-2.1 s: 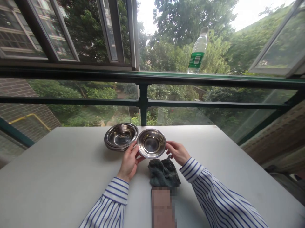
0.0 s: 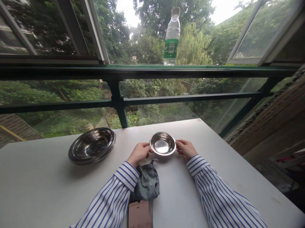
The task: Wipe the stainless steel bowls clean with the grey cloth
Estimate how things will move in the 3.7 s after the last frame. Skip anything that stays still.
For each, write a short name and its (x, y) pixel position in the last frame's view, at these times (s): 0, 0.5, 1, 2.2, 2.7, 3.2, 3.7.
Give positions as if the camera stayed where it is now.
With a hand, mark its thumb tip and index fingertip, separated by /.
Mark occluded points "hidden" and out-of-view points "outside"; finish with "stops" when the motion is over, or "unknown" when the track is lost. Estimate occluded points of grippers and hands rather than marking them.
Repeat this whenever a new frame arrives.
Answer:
grey cloth: (147, 182) (147, 182) (137, 175) (110, 207) (108, 217) (106, 225) (104, 223)
left hand: (153, 148)/(155, 149) (135, 161)/(132, 163) (128, 165)/(127, 165) (105, 183)/(105, 176) (110, 216)/(104, 191) outside/(106, 195) (82, 161)/(88, 160)
right hand: (174, 141)/(173, 143) (162, 165)/(162, 163) (148, 160)/(147, 165) (130, 182)/(130, 179) (131, 197)/(121, 178) (126, 202)/(121, 184) (127, 141)/(127, 143)

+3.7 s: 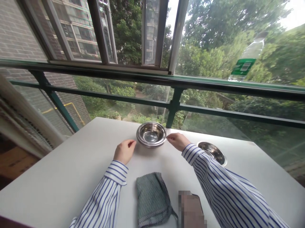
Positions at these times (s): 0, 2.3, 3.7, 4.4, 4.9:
medium stainless steel bowl: (152, 134) (152, 133) (167, 146) (180, 155) (179, 168)
left hand: (135, 142)/(137, 143) (144, 130)/(142, 128) (153, 140)/(151, 137) (167, 154)/(165, 154) (164, 157)/(163, 161)

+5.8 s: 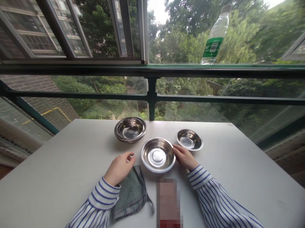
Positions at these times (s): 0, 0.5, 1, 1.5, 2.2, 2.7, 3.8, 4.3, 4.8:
grey cloth: (131, 193) (132, 193) (134, 189) (144, 175) (155, 185) (188, 163) (156, 165) (157, 159) (162, 155)
left hand: (136, 157)/(135, 156) (129, 173)/(125, 177) (130, 166)/(131, 168) (126, 158)/(124, 154) (155, 166)/(162, 160) (145, 152)/(144, 152) (144, 155)/(144, 146) (147, 153)/(149, 145) (148, 154)/(150, 146)

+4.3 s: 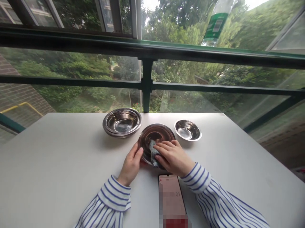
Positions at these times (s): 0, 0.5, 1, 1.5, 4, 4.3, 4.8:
grey cloth: (154, 153) (160, 148) (156, 154) (146, 157) (150, 158) stops
left hand: (143, 148)/(144, 138) (144, 148)/(145, 140) (142, 150)/(141, 136) (139, 146)/(139, 138) (139, 143)/(142, 136) stops
right hand: (157, 157)/(153, 147) (163, 158)/(159, 146) (158, 158)/(156, 151) (149, 166)/(144, 152) (152, 167)/(146, 157) stops

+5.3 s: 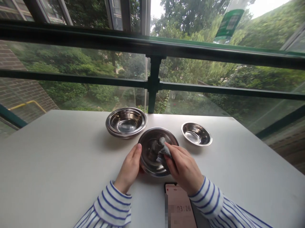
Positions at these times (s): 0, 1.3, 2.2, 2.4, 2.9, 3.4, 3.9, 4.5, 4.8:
grey cloth: (165, 150) (148, 153) (146, 164) (151, 165) (151, 164) (149, 164) (151, 162) (153, 165) (145, 161)
medium stainless steel bowl: (159, 151) (161, 154) (154, 149) (154, 150) (154, 149) (154, 147) (158, 145) stops
left hand: (141, 145)/(145, 142) (143, 148)/(147, 144) (134, 145)/(137, 142) (134, 145)/(138, 140) (135, 146)/(138, 138) (136, 145)/(139, 138) (144, 146)/(147, 138) (139, 144)/(144, 137) (140, 144)/(145, 138)
right hand: (168, 157)/(163, 145) (149, 161)/(146, 151) (147, 181)/(142, 164) (153, 180)/(148, 165) (153, 179)/(149, 164) (152, 179)/(147, 162) (153, 173)/(148, 158) (155, 176)/(151, 161) (146, 177)/(141, 157)

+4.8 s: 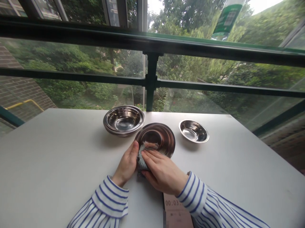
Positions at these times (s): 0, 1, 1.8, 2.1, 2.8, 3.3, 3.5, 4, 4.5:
grey cloth: (143, 158) (150, 162) (147, 160) (144, 160) (143, 159) (145, 158) (145, 158) (143, 159) (148, 159)
right hand: (144, 174)/(140, 155) (153, 175)/(151, 167) (151, 171)/(145, 156) (148, 169)/(143, 152) (145, 170)/(141, 152) (146, 170)/(143, 152) (146, 171)/(143, 153) (142, 171)/(141, 151) (150, 168)/(146, 153)

